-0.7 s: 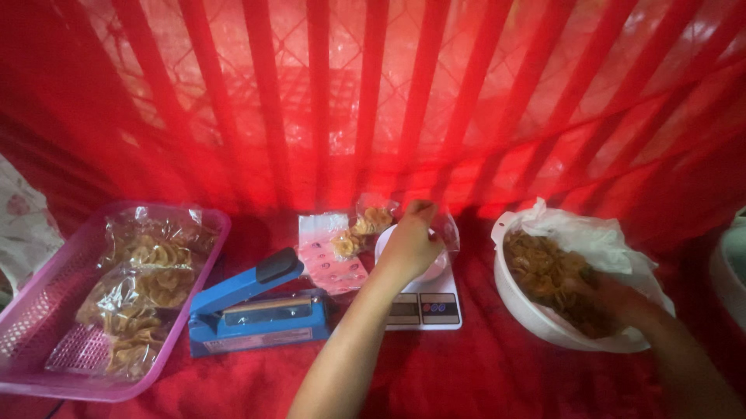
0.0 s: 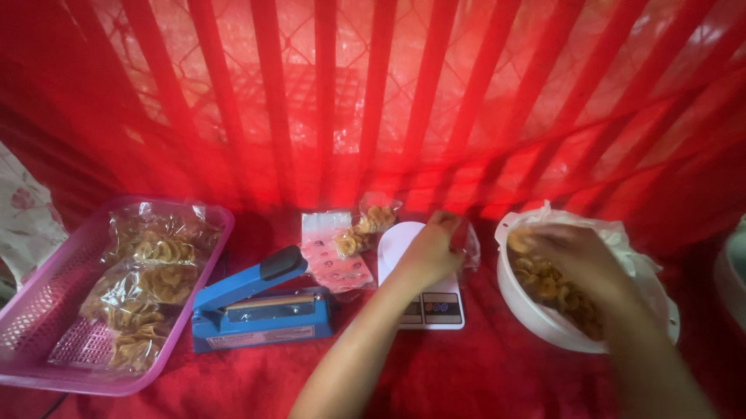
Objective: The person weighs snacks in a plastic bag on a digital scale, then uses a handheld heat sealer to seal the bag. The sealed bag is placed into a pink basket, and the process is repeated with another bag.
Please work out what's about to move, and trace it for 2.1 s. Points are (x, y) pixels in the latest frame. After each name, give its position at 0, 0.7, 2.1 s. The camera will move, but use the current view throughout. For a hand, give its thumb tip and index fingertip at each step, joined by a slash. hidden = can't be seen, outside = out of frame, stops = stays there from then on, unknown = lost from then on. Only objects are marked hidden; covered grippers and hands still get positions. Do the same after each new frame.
handful of golden snack chips: (521, 241) hidden (460, 227)
left hand: (459, 255)/(461, 220) (451, 244)/(448, 209) (458, 248)/(453, 233)
right hand: (531, 244)/(529, 238) (575, 235)/(574, 235) (465, 229)/(461, 221)

